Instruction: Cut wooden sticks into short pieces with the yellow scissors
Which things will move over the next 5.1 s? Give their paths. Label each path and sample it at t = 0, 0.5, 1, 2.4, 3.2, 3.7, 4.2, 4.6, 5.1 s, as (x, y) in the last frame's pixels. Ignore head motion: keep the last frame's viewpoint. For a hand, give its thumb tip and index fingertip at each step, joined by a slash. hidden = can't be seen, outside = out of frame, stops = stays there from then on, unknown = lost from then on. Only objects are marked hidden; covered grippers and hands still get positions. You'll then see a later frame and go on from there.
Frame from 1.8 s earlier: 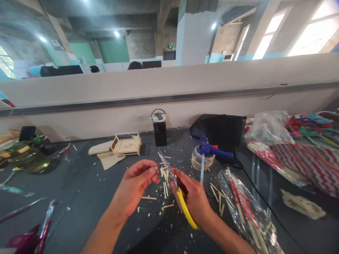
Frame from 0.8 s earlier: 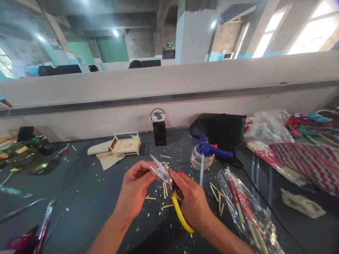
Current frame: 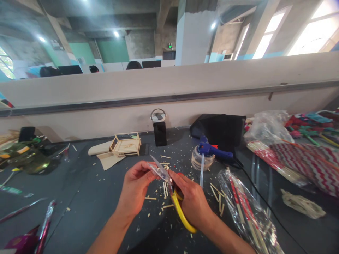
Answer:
yellow and red scissors: (173, 189) (175, 187) (174, 187) (175, 186) (177, 184) (177, 184) (178, 183) (180, 182) (176, 186)
left hand: (160, 172)/(155, 171) (157, 170)/(155, 168) (159, 169)/(157, 168) (154, 167)/(154, 169) (129, 191)/(134, 192) (146, 200)/(149, 203) (132, 200)/(138, 202) (137, 211)/(141, 216) (157, 173)/(157, 176)
right hand: (177, 191)/(165, 173) (177, 188)/(168, 175) (178, 188)/(167, 170) (180, 185)/(170, 171) (176, 184)/(171, 172) (176, 185)/(171, 172) (177, 185)/(172, 171) (178, 182)/(173, 169) (176, 188)/(169, 169)

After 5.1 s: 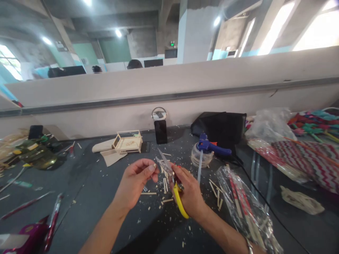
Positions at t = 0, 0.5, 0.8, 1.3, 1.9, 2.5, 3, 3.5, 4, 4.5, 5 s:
tiny wooden piece: (156, 167) (161, 167) (162, 167) (162, 166) (161, 166) (159, 162) (160, 167) (161, 166) (160, 166) (158, 158) hidden
left hand: (156, 167)/(156, 170) (162, 164)/(162, 165) (163, 164)/(164, 167) (164, 164)/(163, 165) (162, 165)/(163, 166) (158, 161)/(160, 162) (162, 164)/(163, 169) (162, 163)/(163, 168) (162, 165)/(162, 171) (158, 159)/(158, 160) (155, 165)/(157, 167)

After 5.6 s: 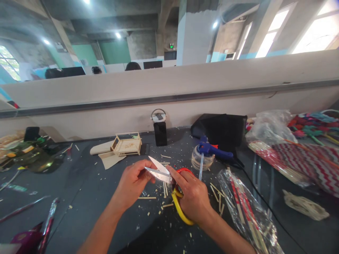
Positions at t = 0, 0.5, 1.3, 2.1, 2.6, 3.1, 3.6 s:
yellow and red scissors: (174, 186) (173, 186) (180, 178) (188, 239) (180, 239) (209, 241) (236, 252)
long wooden stick: (147, 198) (147, 198) (147, 198) (147, 198) (147, 198) (146, 198) (161, 203)
left hand: (153, 171)/(155, 172) (151, 172)/(155, 174) (150, 169)/(151, 172) (125, 194)/(127, 195) (129, 197)/(134, 195) (137, 201)/(140, 206) (154, 213)/(160, 211)
right hand: (179, 188)/(166, 168) (180, 189)/(166, 169) (179, 178)/(173, 167) (181, 242)/(171, 228) (175, 240)/(166, 226) (195, 244)/(189, 229) outside/(206, 234)

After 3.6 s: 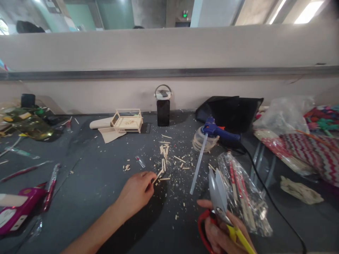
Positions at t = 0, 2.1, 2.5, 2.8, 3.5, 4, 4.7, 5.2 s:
yellow and red scissors: (225, 220) (186, 191) (178, 178) (175, 172) (172, 174) (173, 171) (173, 168) (174, 184)
short wooden stick: hidden (163, 145) (159, 145) (160, 148) (160, 148) (161, 151) (165, 150) (163, 162)
left hand: (150, 184)/(156, 183) (161, 148)/(164, 145) (158, 146)/(161, 145) (159, 148)/(162, 149) (154, 147)/(161, 146) (159, 151)/(165, 150) (164, 148)/(168, 149) unknown
right hand: (209, 221)/(198, 205) (180, 202)/(165, 185) (169, 185)/(160, 174) (165, 175)/(157, 168) (160, 171)/(156, 161) (162, 168)/(161, 175) (161, 167)/(161, 173) unknown

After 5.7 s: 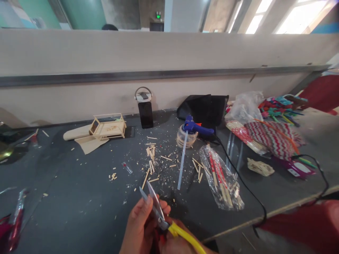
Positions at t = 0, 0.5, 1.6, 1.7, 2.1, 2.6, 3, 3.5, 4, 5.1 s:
yellow and red scissors: (163, 200) (165, 215) (165, 172) (166, 168) (162, 162) (160, 164) (162, 160) (161, 160) (161, 162) (164, 161)
short wooden stick: (148, 178) (148, 191) (142, 150) (142, 146) (141, 148) (140, 150) (139, 142) (140, 147) (142, 151) hidden
left hand: (155, 197)/(156, 197) (151, 193)/(155, 189) (143, 150)/(144, 148) (143, 147)/(142, 147) (143, 145)/(142, 147) (143, 146)/(141, 148) (140, 142)/(141, 146) (141, 144)/(142, 152) (143, 146)/(145, 150) (117, 164)/(119, 165)

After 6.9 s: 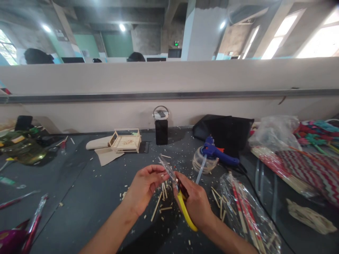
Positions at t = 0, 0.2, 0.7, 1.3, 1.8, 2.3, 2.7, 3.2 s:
yellow and red scissors: (178, 190) (179, 190) (179, 192) (179, 193) (177, 195) (178, 195) (178, 192) (185, 211)
tiny wooden piece: (164, 175) (164, 175) (161, 168) (159, 165) (159, 170) (161, 172) (159, 174) (160, 192)
left hand: (165, 177)/(164, 169) (169, 176)/(164, 170) (164, 168)/(161, 167) (161, 167)/(161, 164) (161, 170)/(159, 167) (164, 173)/(159, 168) (162, 173)/(158, 171) (159, 191)/(152, 188)
right hand: (177, 187)/(171, 173) (178, 188)/(172, 175) (178, 188)/(172, 175) (178, 189)/(172, 175) (178, 191)/(169, 175) (180, 191)/(171, 175) (184, 191)/(173, 171) (189, 208)/(176, 188)

